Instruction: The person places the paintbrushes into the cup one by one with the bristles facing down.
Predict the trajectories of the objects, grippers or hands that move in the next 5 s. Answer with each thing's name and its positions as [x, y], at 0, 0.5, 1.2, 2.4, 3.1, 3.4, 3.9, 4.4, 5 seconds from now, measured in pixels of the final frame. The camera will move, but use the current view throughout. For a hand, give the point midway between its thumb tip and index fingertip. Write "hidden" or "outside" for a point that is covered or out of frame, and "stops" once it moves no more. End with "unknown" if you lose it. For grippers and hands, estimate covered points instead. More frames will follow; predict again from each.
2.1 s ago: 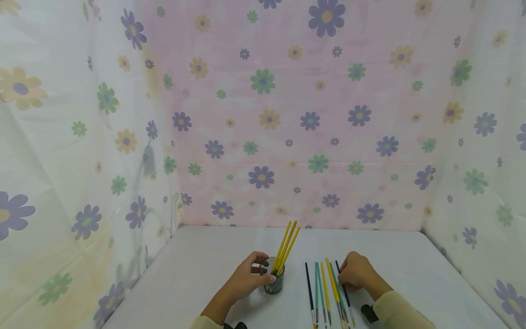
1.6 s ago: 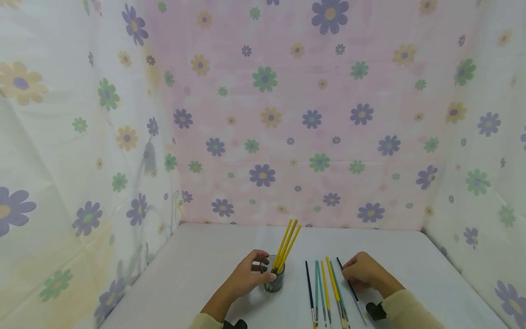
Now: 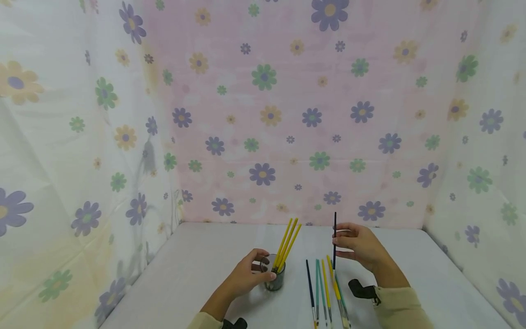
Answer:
black paintbrush: [334, 249] [330, 240] [307, 239] [288, 257] stops
right hand: [328, 232] [325, 228] [309, 229] [288, 247] [286, 250] [288, 248] [301, 248] [318, 249] [330, 264]

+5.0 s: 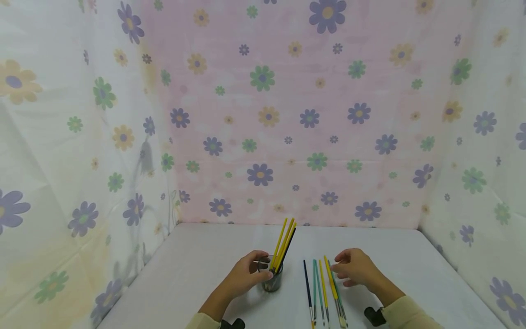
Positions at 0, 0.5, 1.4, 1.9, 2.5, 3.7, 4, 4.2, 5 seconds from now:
teal paintbrush: [339, 292] [339, 292] [336, 292] [336, 293] [337, 293] [344, 291] [347, 289] [347, 284] [332, 262]
right hand: [328, 264] [335, 276] [326, 279] [325, 280] [326, 278] [335, 276] [337, 275] [338, 270] [327, 244]

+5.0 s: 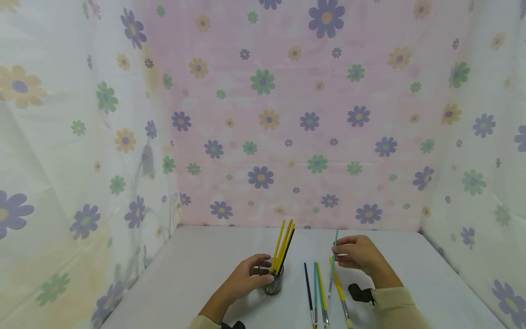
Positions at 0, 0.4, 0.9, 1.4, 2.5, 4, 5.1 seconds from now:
teal paintbrush: [333, 264] [330, 255] [318, 249] [307, 244] [287, 259] stops
right hand: [328, 246] [326, 238] [317, 234] [307, 232] [285, 251] [310, 259] [335, 272]

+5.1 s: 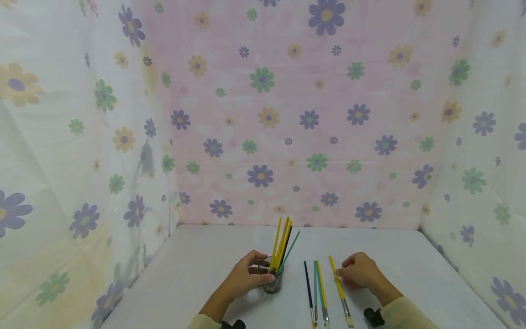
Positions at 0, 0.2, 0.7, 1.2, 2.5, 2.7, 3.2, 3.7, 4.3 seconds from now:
wide yellow paintbrush: [340, 290] [340, 289] [340, 289] [341, 286] [333, 253] [331, 251] [323, 242] [317, 235] [298, 244]
right hand: [335, 271] [333, 273] [332, 277] [332, 274] [328, 238] [326, 234] [320, 227] [316, 225] [296, 236]

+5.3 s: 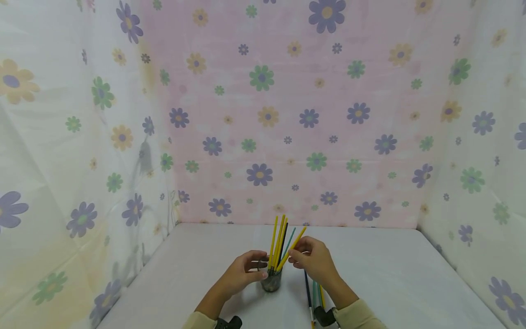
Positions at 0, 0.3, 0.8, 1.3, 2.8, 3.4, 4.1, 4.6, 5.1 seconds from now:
thin yellow paintbrush: [322, 295] [322, 295] [322, 295] [322, 295] [322, 295] [326, 293] [329, 292] [333, 293] [335, 289]
right hand: [285, 249] [284, 250] [289, 248] [300, 252] [322, 277] [320, 278] [322, 278] [324, 278] [326, 272]

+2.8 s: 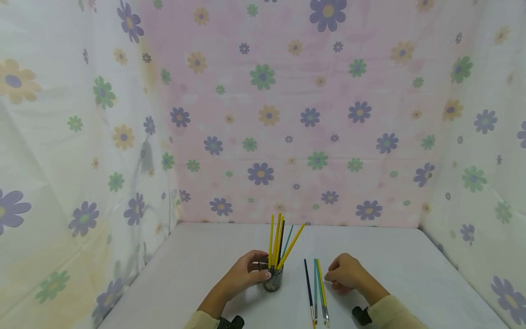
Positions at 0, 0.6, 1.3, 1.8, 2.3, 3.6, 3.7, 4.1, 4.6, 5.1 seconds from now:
thin yellow paintbrush: [323, 292] [327, 292] [331, 291] [334, 292] [337, 288] [325, 251] [322, 251] [318, 241] [306, 237] [289, 249]
right hand: [323, 276] [321, 277] [323, 277] [325, 277] [327, 271] [320, 237] [319, 235] [316, 229] [305, 229] [288, 241]

